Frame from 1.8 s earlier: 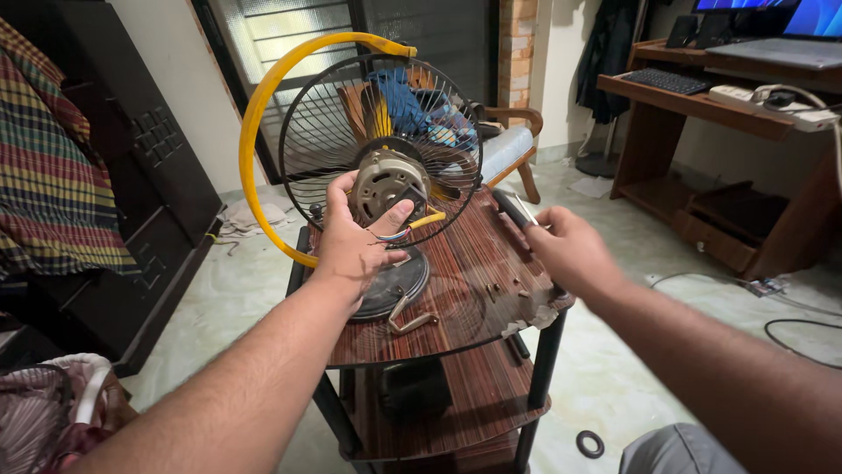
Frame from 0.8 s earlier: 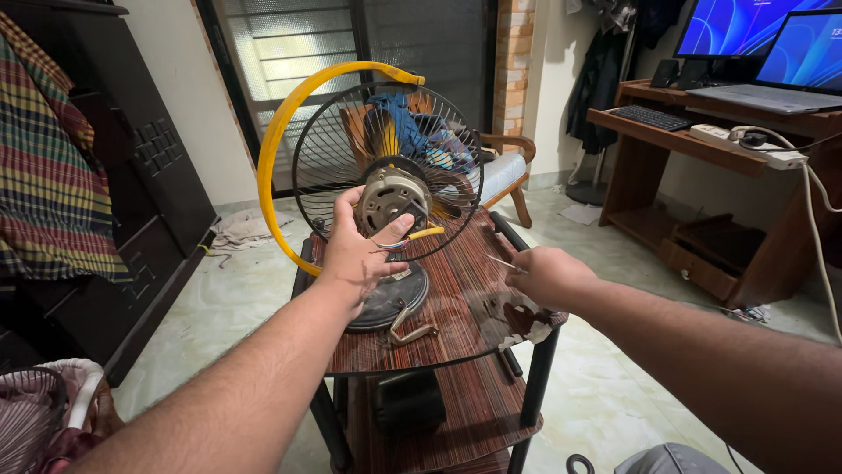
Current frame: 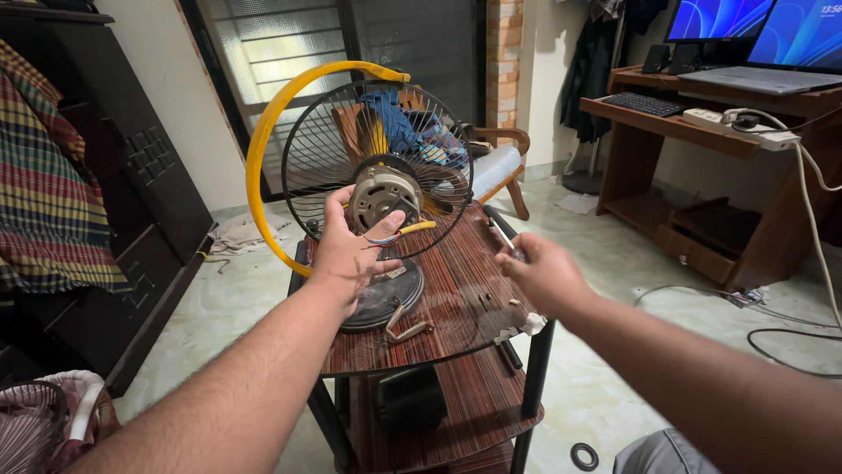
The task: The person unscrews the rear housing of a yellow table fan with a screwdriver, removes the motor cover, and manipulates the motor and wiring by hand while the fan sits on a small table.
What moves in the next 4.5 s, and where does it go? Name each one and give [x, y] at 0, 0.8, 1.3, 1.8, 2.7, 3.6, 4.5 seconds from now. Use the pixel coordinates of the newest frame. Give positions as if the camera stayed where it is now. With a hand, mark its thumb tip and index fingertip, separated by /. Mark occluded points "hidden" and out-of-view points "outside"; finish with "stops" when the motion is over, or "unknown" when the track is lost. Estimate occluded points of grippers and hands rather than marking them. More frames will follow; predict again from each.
clear-handled screwdriver: [509, 244] [439, 241] [435, 239] [437, 236] [442, 239] [435, 232] [441, 243]
right hand: [497, 259]/[506, 263] [414, 244]/[419, 245] [411, 238]/[413, 238] [413, 232]/[416, 236] [411, 232]/[428, 231] [412, 234]/[424, 225] [421, 245]/[440, 231]

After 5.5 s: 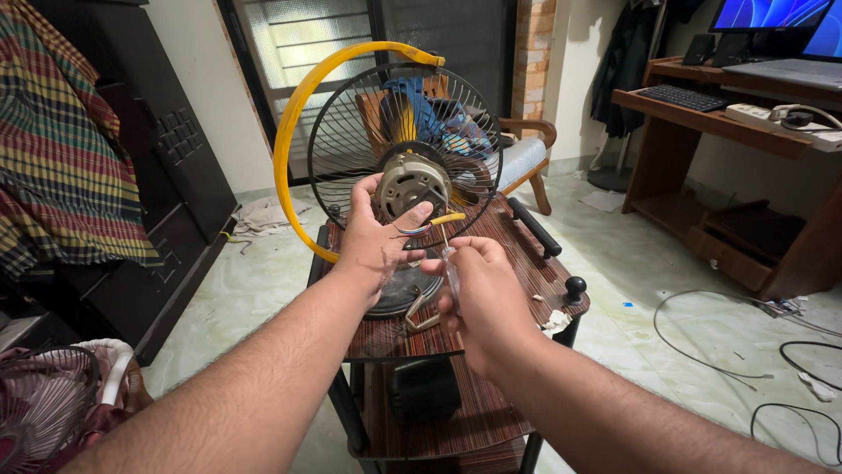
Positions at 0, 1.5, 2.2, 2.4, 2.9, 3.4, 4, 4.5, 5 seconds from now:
clear-handled screwdriver: [450, 263] [457, 250] [458, 255] [461, 248] stops
right hand: [455, 253]/[455, 245] [455, 235]/[456, 238] [456, 241]/[464, 233] [463, 234]/[461, 240] [454, 236]/[462, 229] [466, 241]/[462, 246] [471, 238]/[468, 242] [459, 239]/[467, 232] [463, 238]/[463, 244]

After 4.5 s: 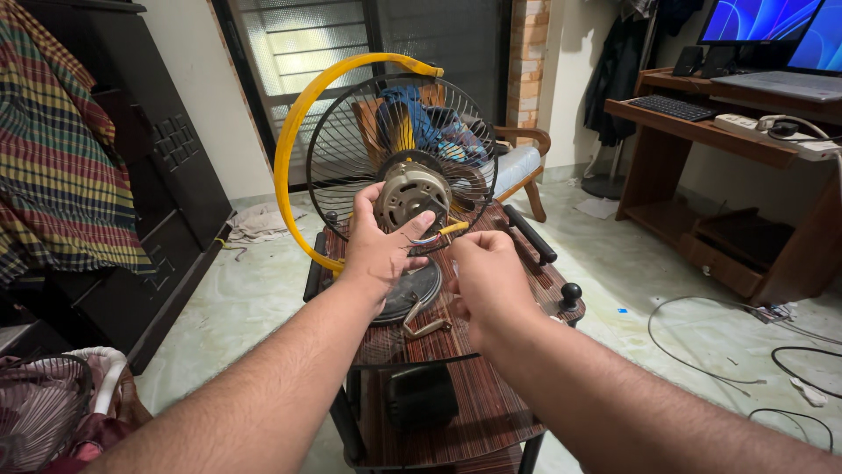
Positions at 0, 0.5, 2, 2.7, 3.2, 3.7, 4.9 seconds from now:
right hand: [453, 249]/[462, 242] [457, 249]/[458, 254] [467, 249]/[464, 258] [457, 247]/[467, 244] [457, 245]/[463, 245] [472, 234]/[470, 238] [446, 261]/[447, 232]

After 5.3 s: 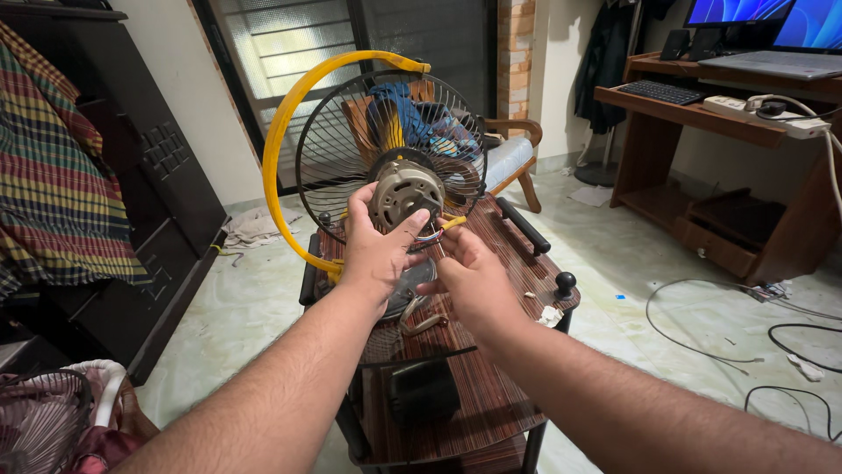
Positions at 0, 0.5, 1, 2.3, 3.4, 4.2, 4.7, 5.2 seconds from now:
clear-handled screwdriver: [441, 248] [439, 249] [441, 252] [522, 268] [516, 268] [500, 279] [476, 270] [461, 293]
right hand: [441, 265]/[432, 227] [428, 257]/[428, 226] [435, 265]/[439, 227] [536, 291]/[519, 264] [514, 287]/[513, 272] [507, 297]/[502, 291] [471, 287]/[476, 278] [458, 312]/[462, 303]

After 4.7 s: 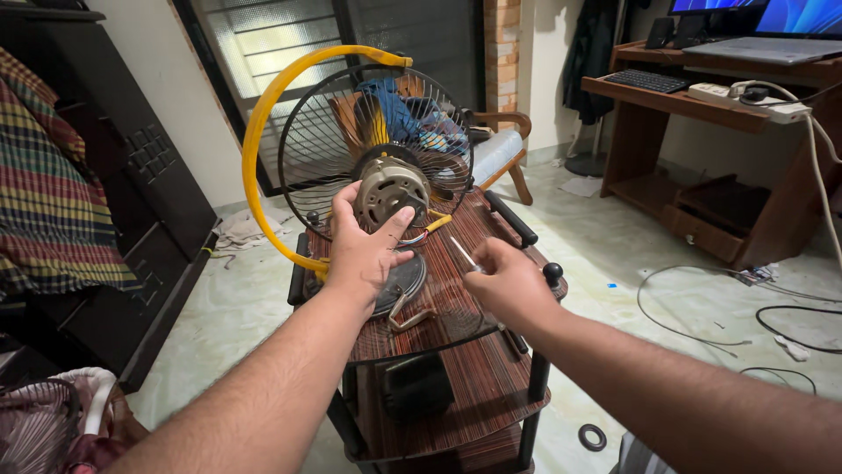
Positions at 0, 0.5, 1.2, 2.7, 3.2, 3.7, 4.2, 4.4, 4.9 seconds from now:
clear-handled screwdriver: [471, 261] [456, 284] [454, 316] [462, 296] [447, 243] stops
left hand: [408, 211]/[368, 185] [408, 212]/[366, 187] [406, 217]/[363, 190] [403, 226]/[360, 197] [399, 229]/[358, 205] stops
right hand: [466, 278]/[472, 268] [454, 303]/[458, 294] [453, 332]/[458, 321] [441, 314]/[444, 314] [421, 242]/[423, 244] [415, 236]/[417, 238] [415, 228]/[420, 238] stops

